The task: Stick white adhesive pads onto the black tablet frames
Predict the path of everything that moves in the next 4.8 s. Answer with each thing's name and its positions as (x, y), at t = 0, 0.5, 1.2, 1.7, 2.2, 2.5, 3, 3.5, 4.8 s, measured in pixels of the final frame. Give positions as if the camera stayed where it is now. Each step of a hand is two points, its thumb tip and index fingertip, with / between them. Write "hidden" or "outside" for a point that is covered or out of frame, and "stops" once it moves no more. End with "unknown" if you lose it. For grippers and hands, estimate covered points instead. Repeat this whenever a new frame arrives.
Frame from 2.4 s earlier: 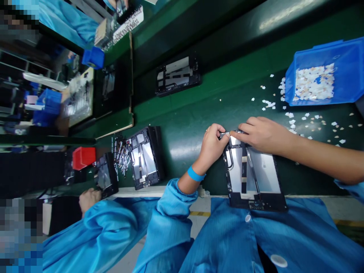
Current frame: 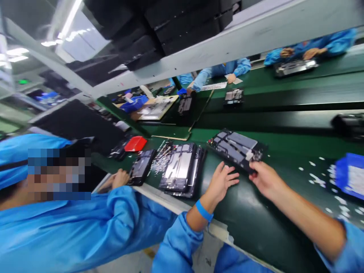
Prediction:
black tablet frame: (236, 149) (301, 234) (299, 230) stops
left hand: (230, 168)/(228, 166) (266, 213)/(265, 192) (268, 188)/(273, 191) (272, 191)/(272, 191) (271, 194)/(273, 196) (274, 193)/(273, 195) (271, 191)/(271, 193) (269, 189)/(269, 192) (262, 188)/(268, 183)
right hand: (247, 163)/(249, 162) outside (281, 190)/(272, 189) (278, 190)/(275, 191) (286, 192)/(283, 196) (291, 193)/(288, 195) (347, 187)/(345, 189) (275, 190)/(273, 195) (277, 185)/(280, 192)

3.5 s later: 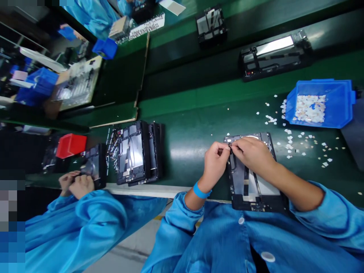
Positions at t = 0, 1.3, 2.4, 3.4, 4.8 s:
left hand: (228, 148)/(228, 150) (222, 148)/(228, 141) (217, 146)/(225, 143) (217, 148)/(224, 141) (232, 154)/(236, 147)
right hand: (233, 146)/(233, 150) (236, 140)/(239, 146) (242, 147)/(231, 145) (269, 157)/(258, 149) outside

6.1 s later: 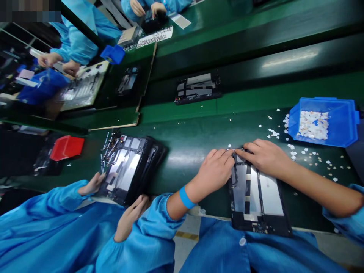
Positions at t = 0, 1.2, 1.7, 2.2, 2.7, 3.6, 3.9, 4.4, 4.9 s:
black tablet frame: (258, 191) (258, 191) (258, 191) (258, 191) (258, 191) (164, 167) (137, 167) stops
black tablet frame: (198, 88) (198, 88) (198, 88) (198, 88) (198, 88) (198, 88) (148, 97) (192, 126) (262, 213)
left hand: (230, 166)/(233, 164) (231, 149)/(233, 153) (232, 151)/(232, 154) (229, 151)/(229, 149) (232, 151)/(231, 149) (148, 171)/(146, 155) (151, 180)/(149, 168) (180, 175)/(179, 163) (237, 187)/(234, 164)
right hand: (247, 156)/(237, 151) (249, 153)/(237, 150) (249, 153)/(236, 150) (250, 153)/(237, 151) (251, 154)/(237, 151) (192, 141)/(193, 138) (165, 92)/(169, 95) (206, 141)/(211, 143) (262, 247)/(253, 241)

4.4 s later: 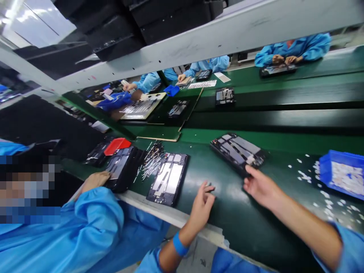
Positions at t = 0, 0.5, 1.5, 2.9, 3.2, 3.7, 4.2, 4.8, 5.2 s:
black tablet frame: (238, 152) (279, 235) (292, 238) stops
left hand: (212, 193)/(209, 182) (270, 221)/(265, 196) (269, 199)/(269, 193) (267, 196)/(266, 197) (267, 195)/(264, 195) (266, 196)/(264, 197) (267, 195)/(265, 197) (266, 195)/(266, 196) (257, 191)/(262, 187)
right hand: (241, 166)/(245, 169) outside (273, 194)/(271, 199) (331, 185)/(331, 189) (288, 195)/(285, 198) (277, 193)/(275, 197) (285, 196)/(282, 197) (338, 184)/(339, 190) (280, 189)/(280, 195)

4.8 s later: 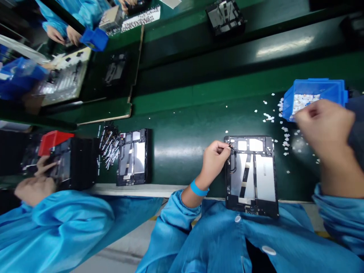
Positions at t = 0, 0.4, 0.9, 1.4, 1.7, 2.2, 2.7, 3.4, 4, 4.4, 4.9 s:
small piece of tape: hidden hidden hidden hidden hidden hidden hidden (281, 156) (231, 143) (232, 142) (234, 141)
left hand: (230, 148)/(229, 150) (222, 147)/(226, 142) (225, 148)/(230, 142) (227, 148)/(232, 142) (223, 147)/(232, 143) (222, 146)/(228, 140) (226, 136)/(227, 134) (255, 159)/(253, 151) (224, 155)/(225, 158) (227, 153)/(230, 155) (231, 141)/(231, 145)
right hand: (292, 119)/(292, 124) (241, 139)/(242, 144) (239, 139)/(242, 145) (239, 138)/(240, 143) (244, 149)/(234, 145) (251, 153)/(238, 149) outside (284, 160)/(282, 164) (246, 146)/(236, 142) stops

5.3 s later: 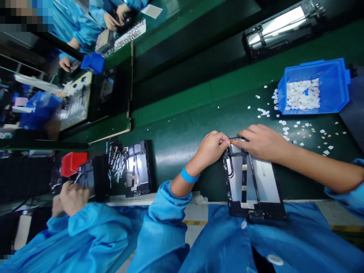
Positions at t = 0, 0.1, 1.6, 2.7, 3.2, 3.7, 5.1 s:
black tablet frame: (254, 178) (254, 178) (254, 178) (254, 178) (132, 164) (109, 180) (128, 172)
black tablet frame: (283, 30) (283, 30) (283, 30) (283, 30) (227, 47) hidden (255, 181)
left hand: (227, 142)/(227, 146) (227, 142)/(227, 146) (225, 143)/(224, 140) (224, 161)/(219, 148) (126, 162)/(117, 147) (143, 152)/(141, 143) (227, 149)/(230, 150)
right hand: (243, 144)/(233, 142) (243, 144)/(233, 142) (244, 143)/(233, 142) (277, 158)/(270, 146) (225, 96)/(219, 86) unknown

